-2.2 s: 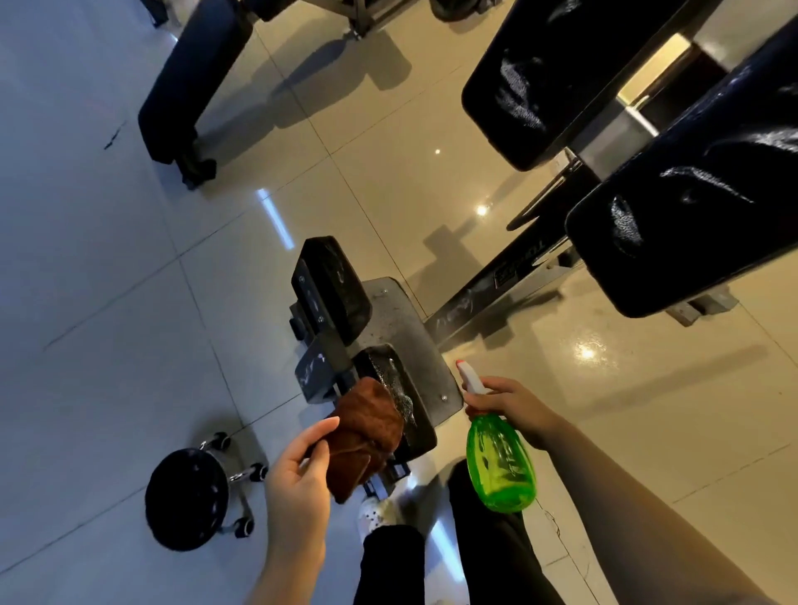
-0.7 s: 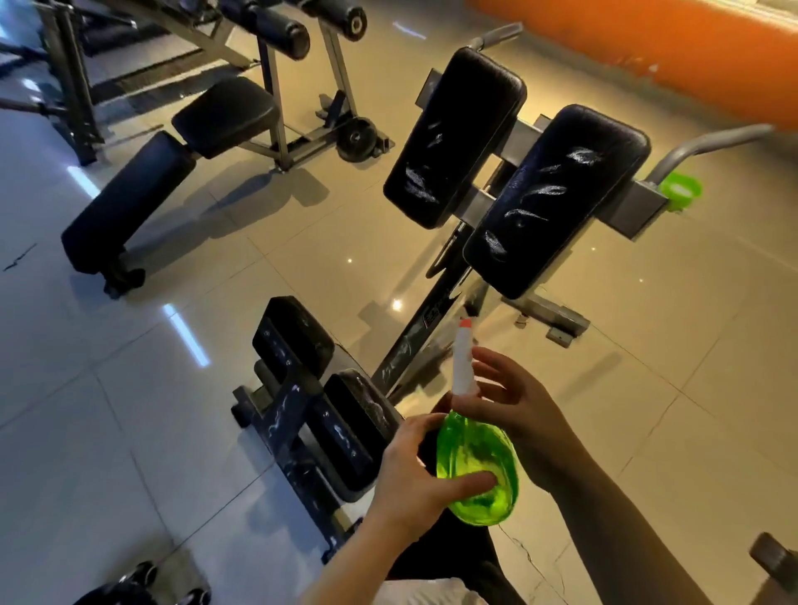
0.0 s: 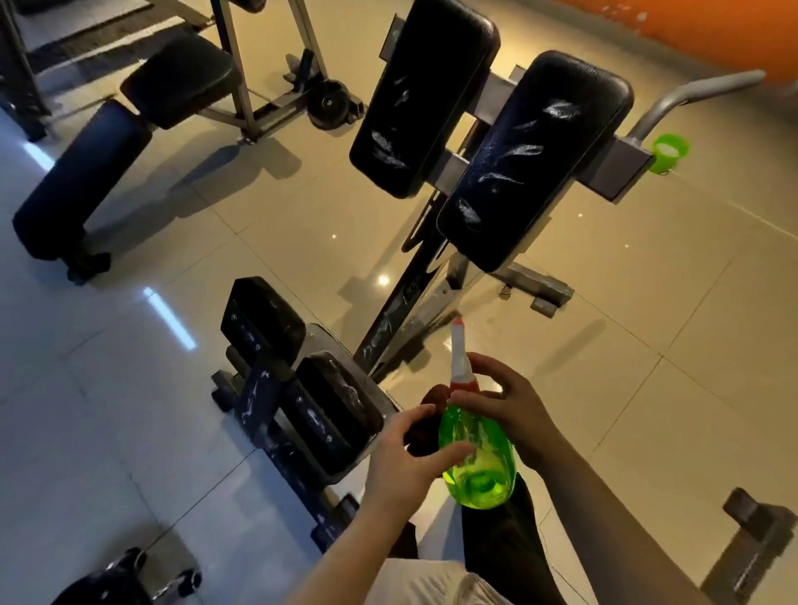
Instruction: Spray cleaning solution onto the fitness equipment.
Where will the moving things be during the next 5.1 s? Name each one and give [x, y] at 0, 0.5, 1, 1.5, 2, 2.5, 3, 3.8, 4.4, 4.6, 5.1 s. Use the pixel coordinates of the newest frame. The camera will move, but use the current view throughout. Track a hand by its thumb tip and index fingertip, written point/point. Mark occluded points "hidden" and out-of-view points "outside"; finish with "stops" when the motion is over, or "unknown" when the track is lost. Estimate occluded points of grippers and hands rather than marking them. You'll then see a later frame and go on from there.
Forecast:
green spray bottle: [474, 443] [478, 389] [446, 415] [447, 415] [424, 392] [410, 377] [409, 382] [522, 392] [623, 368] [700, 324] outside
brown cloth: [430, 414] [427, 408] [418, 439] [421, 434] [418, 413] [414, 400] [407, 401] [472, 380] [550, 352] [621, 320] [703, 261]
left hand: [475, 448]/[441, 407] [419, 424]/[418, 405] [411, 459]/[406, 445] [412, 450]/[409, 437] [407, 422]/[406, 411] [403, 409]/[401, 397] [394, 411]/[394, 400] [455, 382]/[460, 376] [541, 350]/[543, 335] [598, 316]/[608, 301] [687, 235]/[699, 222]
right hand: [446, 404]/[455, 355] [447, 388]/[436, 377] [420, 419]/[405, 412] [420, 417]/[404, 413] [397, 392]/[383, 382] [382, 372]/[375, 365] [381, 376]/[375, 369] [511, 358]/[513, 346] [627, 327]/[633, 311] [694, 274]/[702, 253] outside

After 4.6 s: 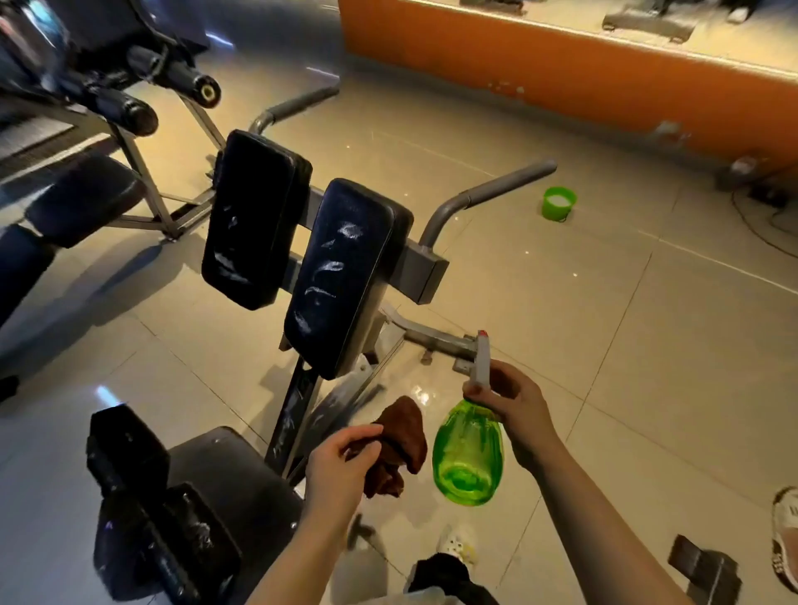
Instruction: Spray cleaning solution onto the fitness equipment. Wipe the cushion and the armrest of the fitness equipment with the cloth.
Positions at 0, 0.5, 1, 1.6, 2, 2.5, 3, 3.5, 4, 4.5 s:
green spray bottle: [469, 440] [539, 372] [606, 252] [624, 193] [631, 102] [609, 79] [572, 69] [536, 161] [526, 175] [542, 82]
brown cloth: [397, 445] [436, 389] [551, 244] [579, 184] [606, 103] [578, 69] [520, 41] [503, 118] [498, 132] [521, 57]
left hand: [375, 445]/[382, 427] [419, 364]/[426, 351] [530, 233]/[544, 220] [567, 178]/[577, 165] [588, 101]/[591, 92] [564, 64]/[564, 57] [518, 43]/[520, 36] [499, 117]/[500, 112] [493, 131]/[495, 126] [516, 59]/[518, 52]
right hand: [457, 389]/[469, 363] [527, 317]/[525, 302] [590, 205]/[590, 197] [609, 166]/[601, 162] [622, 95]/[626, 73] [606, 67]/[612, 52] [577, 68]/[591, 56] [533, 159]/[544, 157] [533, 177]/[535, 181] [551, 84]/[549, 85]

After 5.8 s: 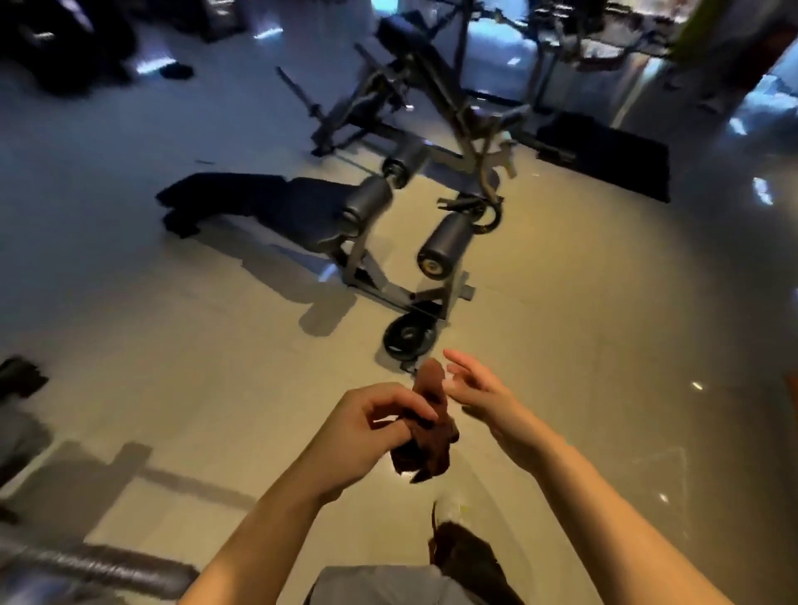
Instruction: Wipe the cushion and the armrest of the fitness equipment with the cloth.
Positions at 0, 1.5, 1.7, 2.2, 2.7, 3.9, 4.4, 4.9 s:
brown cloth: [426, 427] outside outside outside outside outside outside outside
left hand: [405, 424]/[434, 417] outside outside outside outside outside outside outside
right hand: [438, 383]/[433, 357] outside outside outside outside outside outside outside

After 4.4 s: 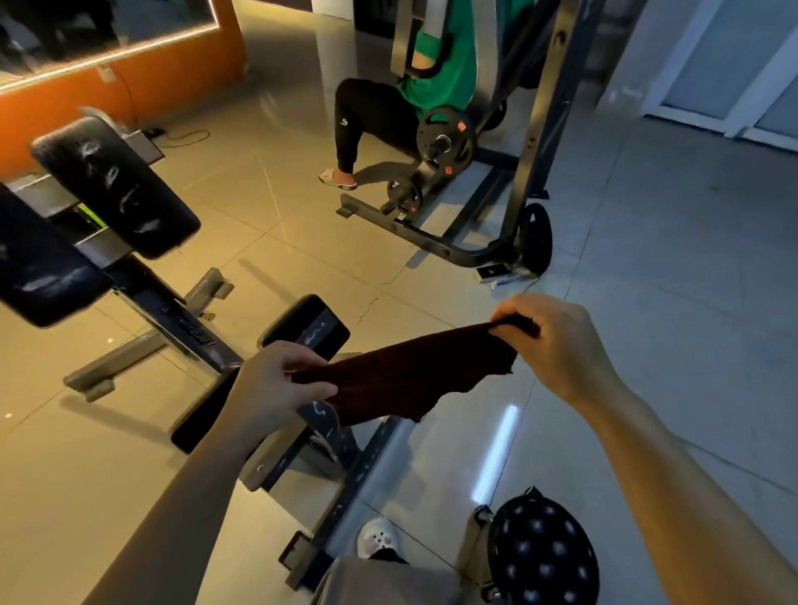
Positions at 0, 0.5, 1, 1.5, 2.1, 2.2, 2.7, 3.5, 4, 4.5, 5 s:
brown cloth: [409, 374] [369, 332] [379, 298] [347, 375] [287, 471] [296, 481] [355, 393] [361, 423] [399, 450] [357, 417] [284, 384]
left hand: [337, 384]/[332, 367] [300, 353]/[308, 351] [320, 360]/[338, 356] [326, 392]/[341, 387] [264, 488]/[244, 492] [279, 501]/[226, 493] [355, 425]/[353, 418] [351, 432]/[346, 429] [375, 456]/[382, 448] [339, 419]/[335, 409] [313, 429]/[298, 418]
right hand: [495, 323]/[491, 316] [438, 289]/[432, 290] [391, 235]/[396, 243] [333, 365]/[347, 360] [289, 455]/[278, 463] [297, 448]/[289, 456] [367, 362]/[368, 361] [365, 399]/[365, 397] [399, 423]/[389, 422] [357, 414]/[347, 391] [276, 398]/[267, 369]

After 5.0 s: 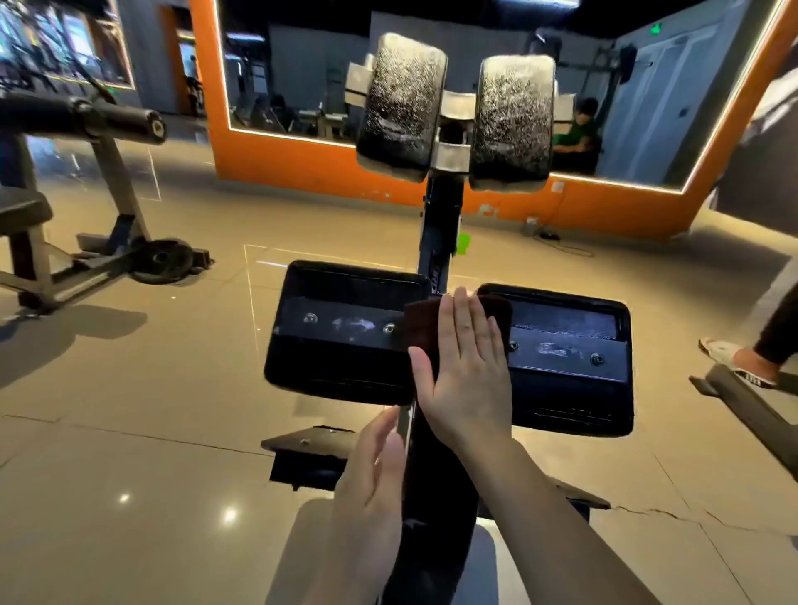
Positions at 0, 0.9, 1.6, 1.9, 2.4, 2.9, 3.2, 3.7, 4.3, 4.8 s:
brown cloth: [446, 343] [435, 459] [446, 337] [419, 399] [452, 366] [437, 382] [437, 436] [420, 344] [437, 308] [425, 526]
left hand: [397, 435]/[403, 401] outside/[336, 601] [344, 398]/[350, 383] [336, 380]/[353, 369] [291, 336]/[312, 333] [294, 295]/[314, 291] [297, 304]/[329, 298] [324, 322]/[343, 309] [328, 318]/[345, 306] [327, 308]/[343, 305]
right hand: [416, 343]/[452, 294] [403, 496]/[429, 423] [422, 344]/[461, 301] [401, 405]/[454, 367] [431, 357]/[483, 335] [414, 372]/[484, 376] [440, 403]/[498, 419] [412, 347]/[452, 324] [436, 290]/[483, 276] [440, 493]/[492, 524]

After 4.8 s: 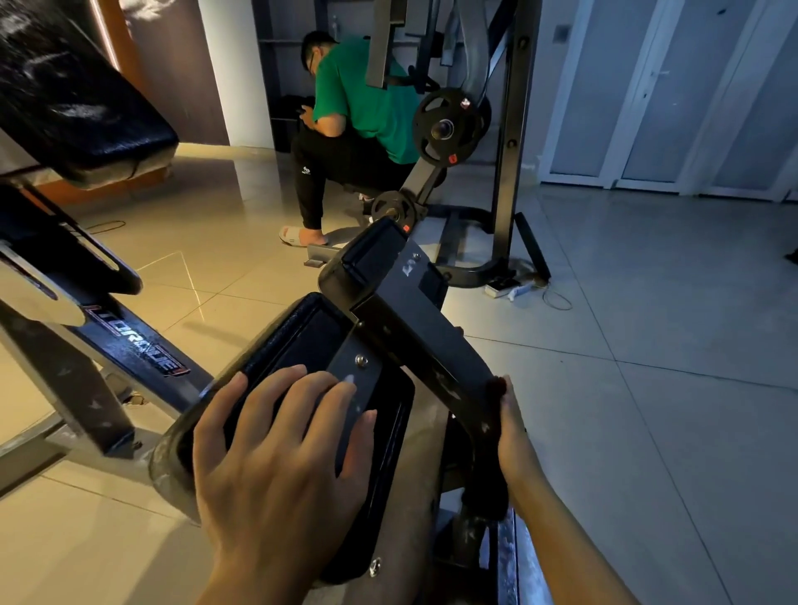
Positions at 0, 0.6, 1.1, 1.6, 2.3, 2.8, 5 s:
brown cloth: [496, 424] [425, 333] [365, 281] [355, 295] [389, 318] [367, 306] [496, 462]
left hand: [353, 400]/[337, 386] [352, 411]/[339, 390] [350, 417]/[343, 400] [351, 419]/[348, 409] [339, 422]/[337, 415] [340, 417]/[337, 408] [494, 561]/[488, 479]
right hand: [500, 391]/[495, 379] [423, 325]/[431, 290] [366, 275]/[366, 247] [339, 287]/[344, 286] [382, 333]/[384, 300] [365, 286]/[369, 252] [516, 442]/[512, 427]

